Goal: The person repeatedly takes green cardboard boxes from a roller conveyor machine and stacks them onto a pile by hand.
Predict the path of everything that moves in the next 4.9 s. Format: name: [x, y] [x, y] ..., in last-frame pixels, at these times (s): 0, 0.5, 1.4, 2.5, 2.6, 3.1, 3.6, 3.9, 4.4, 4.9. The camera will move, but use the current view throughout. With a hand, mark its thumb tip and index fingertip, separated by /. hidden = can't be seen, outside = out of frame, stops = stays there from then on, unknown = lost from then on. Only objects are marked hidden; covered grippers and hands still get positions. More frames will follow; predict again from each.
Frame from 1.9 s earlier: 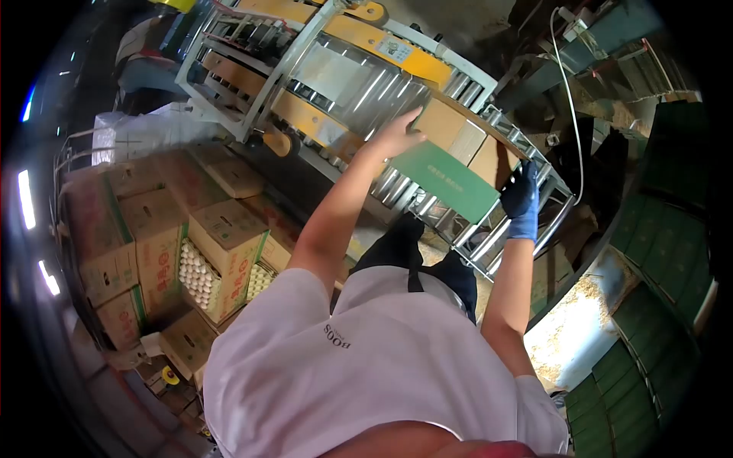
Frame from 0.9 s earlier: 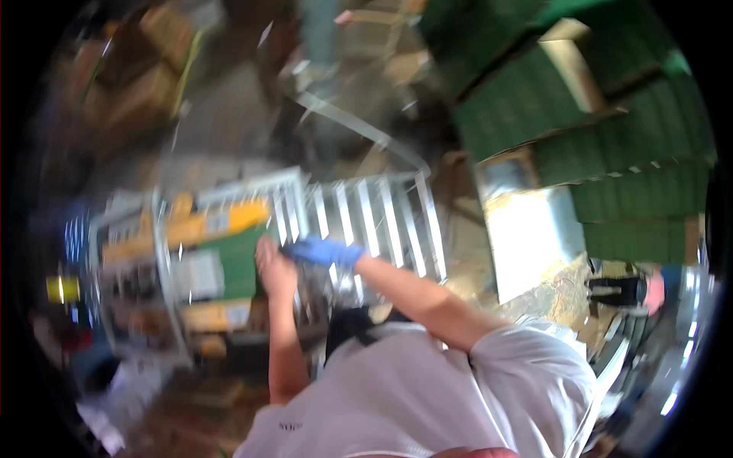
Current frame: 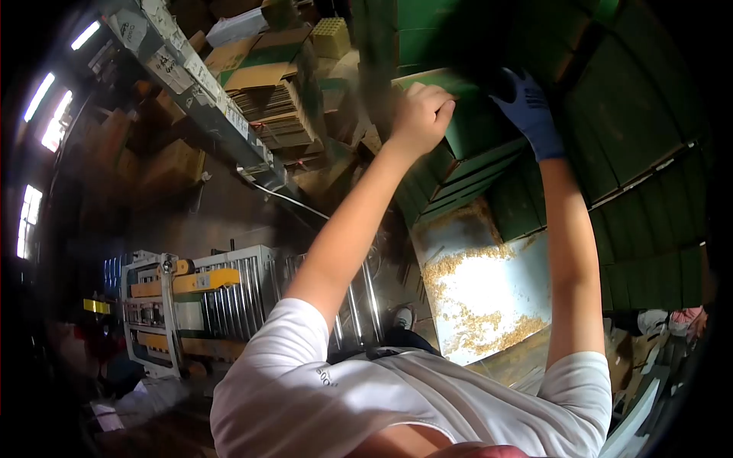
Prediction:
green cardboard box: [470, 114] [420, 119] [213, 313] [194, 302] [194, 302] hidden hidden hidden hidden hidden
green cardboard box: [464, 172] [464, 172] hidden [449, 141] [441, 139] [273, 262] [231, 312] [221, 309] [192, 305] [192, 305]
green cardboard box: hidden hidden hidden hidden hidden hidden [421, 154] [421, 154] [421, 154] [438, 147]
left hand: [451, 101]/[451, 100] [372, 113]/[353, 110] [238, 320]/[224, 310] [424, 137]/[417, 126] [415, 131]/[387, 129] [282, 256]/[267, 241] [235, 309]/[219, 304] [237, 296]/[224, 289] [252, 292]/[251, 285] [412, 124]/[407, 115]
right hand: [491, 89]/[505, 65] [451, 72]/[453, 64] [235, 307]/[248, 290] [467, 121]/[487, 98] [463, 111]/[480, 98] [339, 200]/[345, 162] [255, 288]/[264, 273] [261, 287]/[271, 275] [250, 297]/[253, 287] [454, 172]/[472, 147]

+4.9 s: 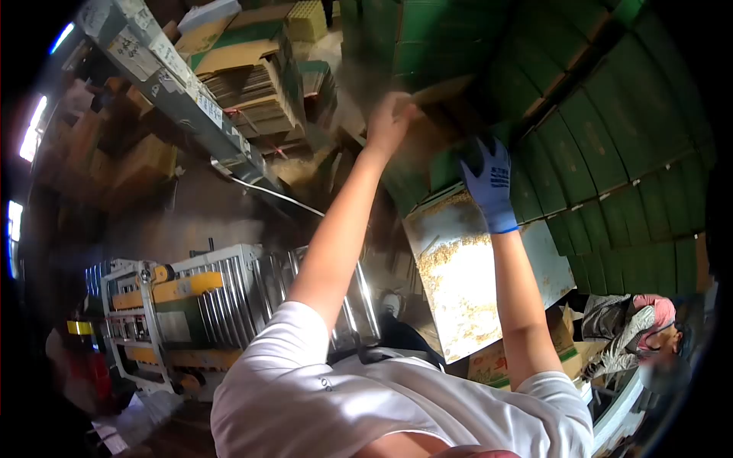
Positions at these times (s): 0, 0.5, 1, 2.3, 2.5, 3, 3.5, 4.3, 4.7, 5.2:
green cardboard box: [441, 132] [431, 146] [322, 233] [179, 317] [179, 317] [179, 317] hidden hidden hidden hidden
green cardboard box: hidden hidden hidden [411, 162] [424, 170] [416, 172] [265, 315] [181, 315] stops
left hand: [414, 106]/[407, 96] [411, 142]/[388, 141] [301, 244]/[282, 228] [386, 149]/[360, 124] [419, 173]/[417, 167] [396, 174]/[373, 173] [248, 315]/[234, 301] [315, 244]/[299, 227] [407, 176]/[403, 160] [396, 189]/[367, 194]
right hand: [459, 159]/[478, 133] [442, 128]/[467, 104] [376, 192]/[397, 147] [451, 187]/[473, 166] [434, 174]/[450, 155] [432, 141]/[451, 127] [293, 289]/[303, 270] [362, 249]/[372, 232] [438, 184]/[446, 167] [434, 157]/[440, 149]

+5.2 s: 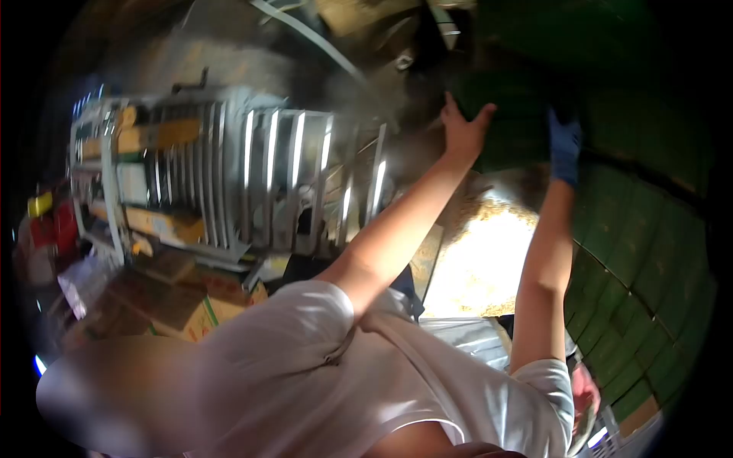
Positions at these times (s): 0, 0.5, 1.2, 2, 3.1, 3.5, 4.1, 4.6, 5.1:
green cardboard box: [510, 120] [234, 189] [139, 199] hidden hidden hidden hidden hidden hidden
green cardboard box: hidden hidden hidden hidden hidden hidden [292, 219] [258, 241] [265, 252]
left hand: [489, 110]/[441, 89] [208, 182]/[190, 167] [209, 217]/[202, 198] [594, 301]/[622, 249] unknown
right hand: [548, 104]/[555, 98] [252, 190]/[287, 161] [238, 230]/[257, 204] [676, 372]/[681, 363] unknown

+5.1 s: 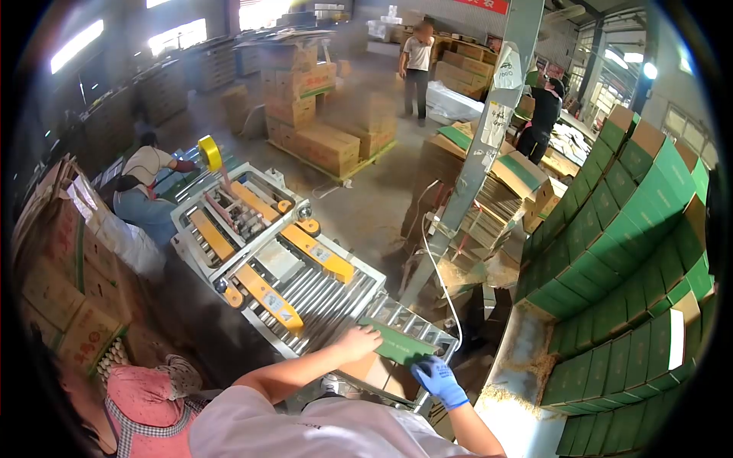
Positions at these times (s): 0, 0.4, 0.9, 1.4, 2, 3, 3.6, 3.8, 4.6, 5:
green cardboard box: [387, 361] [384, 357] [380, 356] [370, 335] [326, 282] [329, 292] [340, 302] [339, 296] [328, 281] [345, 272]
left hand: [371, 351]/[380, 337] [348, 328]/[373, 339] [366, 345]/[374, 334] [353, 329]/[341, 314] [311, 283]/[308, 249] [321, 303]/[310, 256] [330, 306]/[330, 283] [332, 301]/[344, 284] [323, 306]/[326, 286] [392, 322]/[391, 300]
right hand: [411, 380]/[416, 360] [407, 401]/[410, 375] [413, 383]/[435, 367] [403, 357]/[410, 353] [345, 299]/[374, 284] [360, 328]/[390, 310] [371, 322]/[374, 330] [371, 319]/[377, 331] [336, 301]/[353, 302] [399, 360]/[418, 342]

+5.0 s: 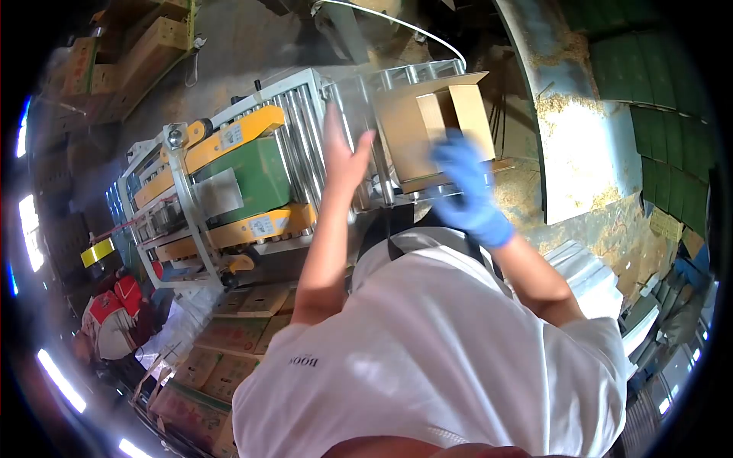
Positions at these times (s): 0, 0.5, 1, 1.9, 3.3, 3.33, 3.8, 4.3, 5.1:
green cardboard box: [435, 128] [442, 131] [434, 127] [285, 161] hidden hidden hidden hidden hidden
green cardboard box: hidden hidden hidden hidden hidden hidden hidden [380, 154] [341, 177]
left hand: [370, 130]/[339, 105] [446, 127]/[415, 103] [434, 125]/[419, 103] [299, 164]/[283, 153] unknown
right hand: [432, 189]/[437, 154] [460, 141]/[480, 112] [457, 158]/[469, 120] [303, 160]/[301, 138] unknown

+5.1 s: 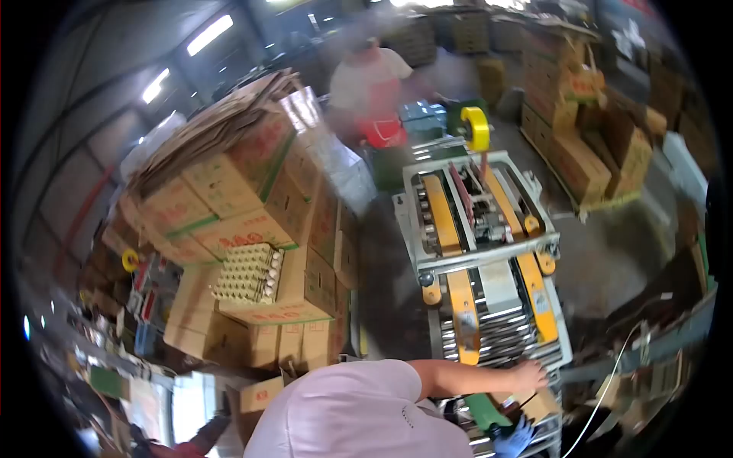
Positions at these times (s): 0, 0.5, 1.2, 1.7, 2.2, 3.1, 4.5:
green cardboard box: [513, 406] [505, 407] [504, 389] [524, 361] [518, 346] hidden hidden
left hand: [536, 382]/[540, 379] [496, 417]/[518, 396] [497, 391]/[500, 385] [507, 368]/[523, 358] [502, 421]/[513, 411] unknown
right hand: [494, 429]/[525, 412] [507, 424]/[529, 426] [505, 409]/[514, 409] [531, 383]/[539, 385] outside unknown

